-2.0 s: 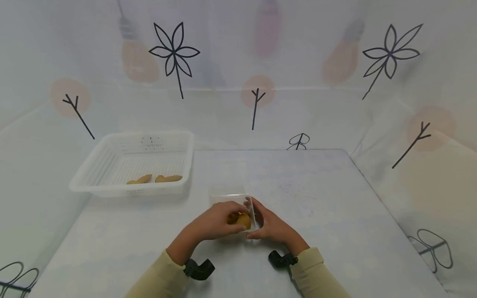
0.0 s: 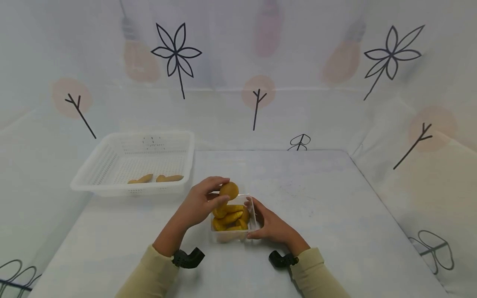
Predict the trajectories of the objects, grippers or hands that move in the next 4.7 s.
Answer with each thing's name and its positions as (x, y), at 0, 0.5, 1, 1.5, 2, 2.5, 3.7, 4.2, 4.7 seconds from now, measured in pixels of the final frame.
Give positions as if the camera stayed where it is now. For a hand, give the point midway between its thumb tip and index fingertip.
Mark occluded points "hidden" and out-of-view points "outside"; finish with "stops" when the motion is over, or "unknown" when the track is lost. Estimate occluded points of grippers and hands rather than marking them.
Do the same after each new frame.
yellow toy mushroom: (227, 194) (211, 181) (194, 170) (176, 161) (161, 158) (153, 155) (155, 173) stops
left hand: (237, 190) (220, 178) (203, 166) (183, 158) (169, 154) (161, 153) (161, 164) (165, 163) (177, 167)

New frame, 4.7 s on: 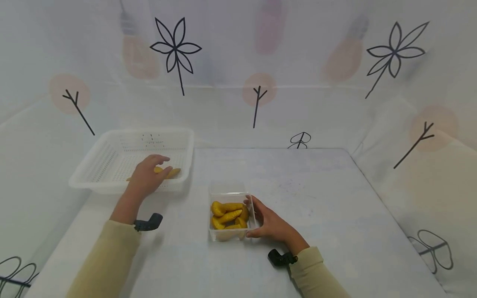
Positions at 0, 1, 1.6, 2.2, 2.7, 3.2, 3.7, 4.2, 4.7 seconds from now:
left hand: (176, 165) (199, 174) (217, 190) (231, 203) (237, 208) (240, 211) (240, 212) (238, 209) (232, 200)

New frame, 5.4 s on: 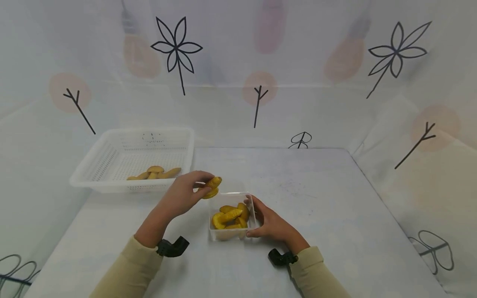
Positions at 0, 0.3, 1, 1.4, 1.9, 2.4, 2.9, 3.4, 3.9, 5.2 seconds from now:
yellow toy mushroom: (212, 186) (205, 180) (188, 169) (174, 163) (164, 160) (151, 160) (139, 158) (130, 162) (128, 164) (136, 164)
left hand: (219, 185) (212, 178) (192, 167) (178, 159) (168, 157) (154, 156) (143, 155) (133, 159) (131, 162) (149, 159)

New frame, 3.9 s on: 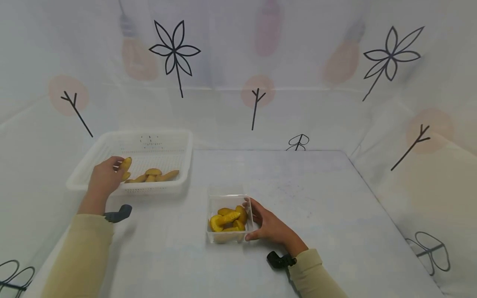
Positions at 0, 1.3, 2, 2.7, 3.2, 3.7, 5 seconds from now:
yellow toy mushroom: (224, 219) (224, 219) (224, 219) (224, 219) (224, 219) (224, 219) (234, 216)
left hand: (128, 165) (147, 163) (180, 175) (206, 192) (224, 207) (235, 212) (243, 220)

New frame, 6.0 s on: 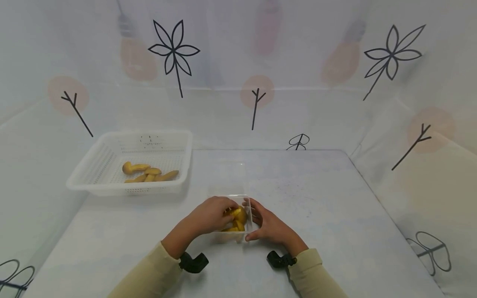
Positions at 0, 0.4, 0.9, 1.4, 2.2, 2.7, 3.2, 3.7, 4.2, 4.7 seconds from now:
yellow toy mushroom: (232, 213) (231, 208) (221, 198) (211, 188) (184, 169) (166, 162) (154, 162) (145, 165) (146, 172) (145, 176)
left hand: (243, 215) (243, 209) (235, 194) (222, 181) (192, 161) (173, 154) (160, 153) (151, 156) (150, 164) (156, 165)

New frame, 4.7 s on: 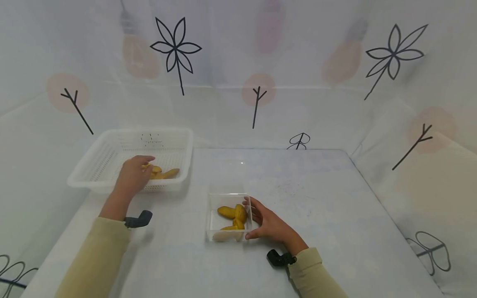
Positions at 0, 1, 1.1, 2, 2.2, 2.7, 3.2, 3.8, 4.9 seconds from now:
yellow toy mushroom: (232, 228) (232, 228) (232, 228) (232, 228) (232, 228) (232, 228) (232, 228) (236, 226) (229, 215)
left hand: (157, 163) (186, 170) (191, 173) (224, 196) (230, 200) (241, 208) (248, 217) (250, 224) (243, 205)

